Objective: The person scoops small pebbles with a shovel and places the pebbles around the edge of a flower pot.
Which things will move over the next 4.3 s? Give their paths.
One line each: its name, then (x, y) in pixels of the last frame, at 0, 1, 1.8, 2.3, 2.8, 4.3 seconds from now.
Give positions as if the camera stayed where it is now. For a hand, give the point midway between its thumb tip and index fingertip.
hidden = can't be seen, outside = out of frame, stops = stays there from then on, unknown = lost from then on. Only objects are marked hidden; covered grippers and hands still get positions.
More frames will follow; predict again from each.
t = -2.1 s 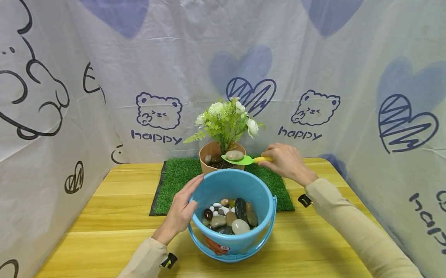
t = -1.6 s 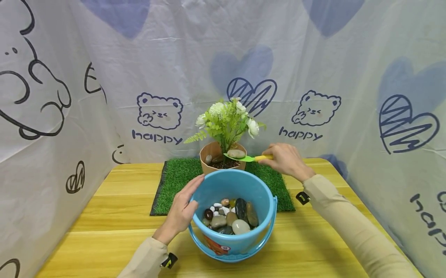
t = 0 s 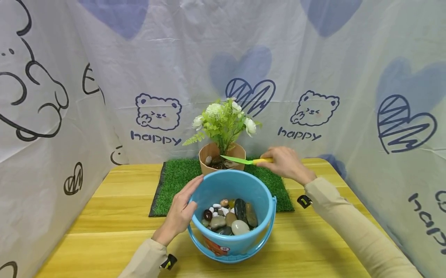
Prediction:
green shovel with yellow handle: (248, 162) (247, 175) (246, 195) (245, 211) (244, 215) (234, 193)
gray-tan rounded triangular pebble: (217, 222) (217, 222) (217, 222) (217, 222) (217, 222) (211, 195)
right hand: (255, 163) (256, 174) (255, 192) (256, 204) (251, 206) (242, 189)

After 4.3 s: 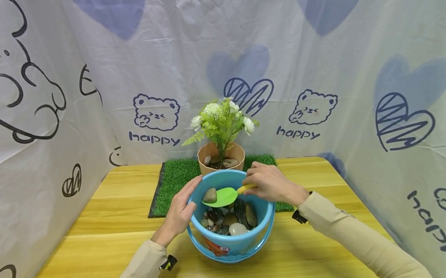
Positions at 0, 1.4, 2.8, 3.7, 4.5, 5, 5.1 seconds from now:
green shovel with yellow handle: (233, 193) (241, 188) (251, 158) (251, 156) (251, 160) (247, 169) (247, 173)
gray-tan rounded triangular pebble: (210, 195) (216, 186) (232, 153) (232, 158) stops
right hand: (241, 189) (250, 184) (257, 159) (257, 157) (258, 161) (255, 169) (254, 172)

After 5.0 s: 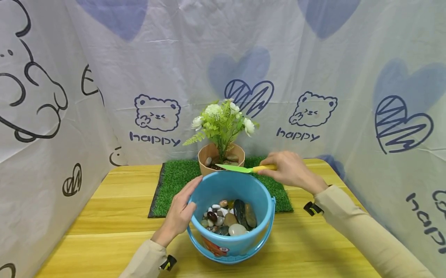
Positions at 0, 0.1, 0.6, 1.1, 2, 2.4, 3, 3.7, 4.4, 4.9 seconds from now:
green shovel with yellow handle: (247, 170) (247, 174) (242, 194) (245, 210) (254, 222) (255, 220) (239, 204) (235, 199) (233, 194) (234, 192)
large off-white oval pebble: (237, 230) (237, 230) (237, 230) (237, 230) (236, 227) (232, 226) (220, 205) (218, 202) (209, 196) (209, 192)
right hand: (255, 170) (254, 173) (249, 189) (255, 199) (262, 204) (258, 207) (250, 197) (242, 195) (241, 189) (241, 188)

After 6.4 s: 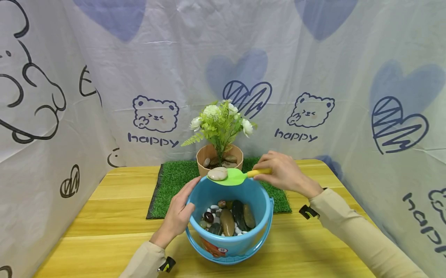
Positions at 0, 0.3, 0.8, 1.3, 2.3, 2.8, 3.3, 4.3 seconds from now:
green shovel with yellow handle: (242, 176) (242, 174) (242, 169) (241, 165) (236, 163) (234, 164) (234, 161) (240, 164)
large off-white oval pebble: (217, 174) (217, 172) (219, 167) (219, 161) (217, 162) (216, 164) (212, 168) (212, 168)
right hand: (250, 174) (250, 172) (250, 168) (248, 164) (241, 162) (237, 162) (239, 160) (247, 164)

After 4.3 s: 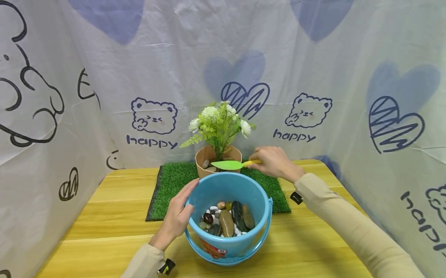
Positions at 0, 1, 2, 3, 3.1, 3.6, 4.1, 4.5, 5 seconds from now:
green shovel with yellow handle: (239, 165) (243, 169) (244, 187) (245, 212) (247, 214) (246, 216) (250, 223) (244, 218) (239, 206)
long brown pebble: (226, 223) (226, 223) (226, 223) (226, 223) (226, 223) (226, 223) (226, 223) (224, 220) (218, 209)
right hand: (245, 164) (250, 168) (251, 183) (253, 203) (254, 205) (254, 203) (255, 210) (246, 209) (248, 199)

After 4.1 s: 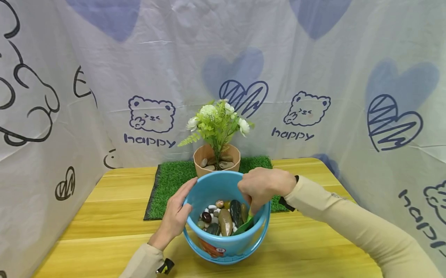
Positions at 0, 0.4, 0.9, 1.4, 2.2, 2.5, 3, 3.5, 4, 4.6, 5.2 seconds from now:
green shovel with yellow handle: (249, 222) (243, 217) (237, 205) (233, 198) (230, 197) (230, 194) (231, 189) (232, 187) (237, 186) (242, 176) (245, 164)
long brown pebble: (225, 222) (223, 219) (216, 209) (212, 207) (208, 203) (205, 198) (205, 190) (205, 189) (211, 186) (216, 173) (220, 160)
right hand: (253, 209) (245, 208) (246, 198) (239, 193) (235, 193) (236, 188) (239, 184) (240, 184) (246, 182) (250, 174) (252, 165)

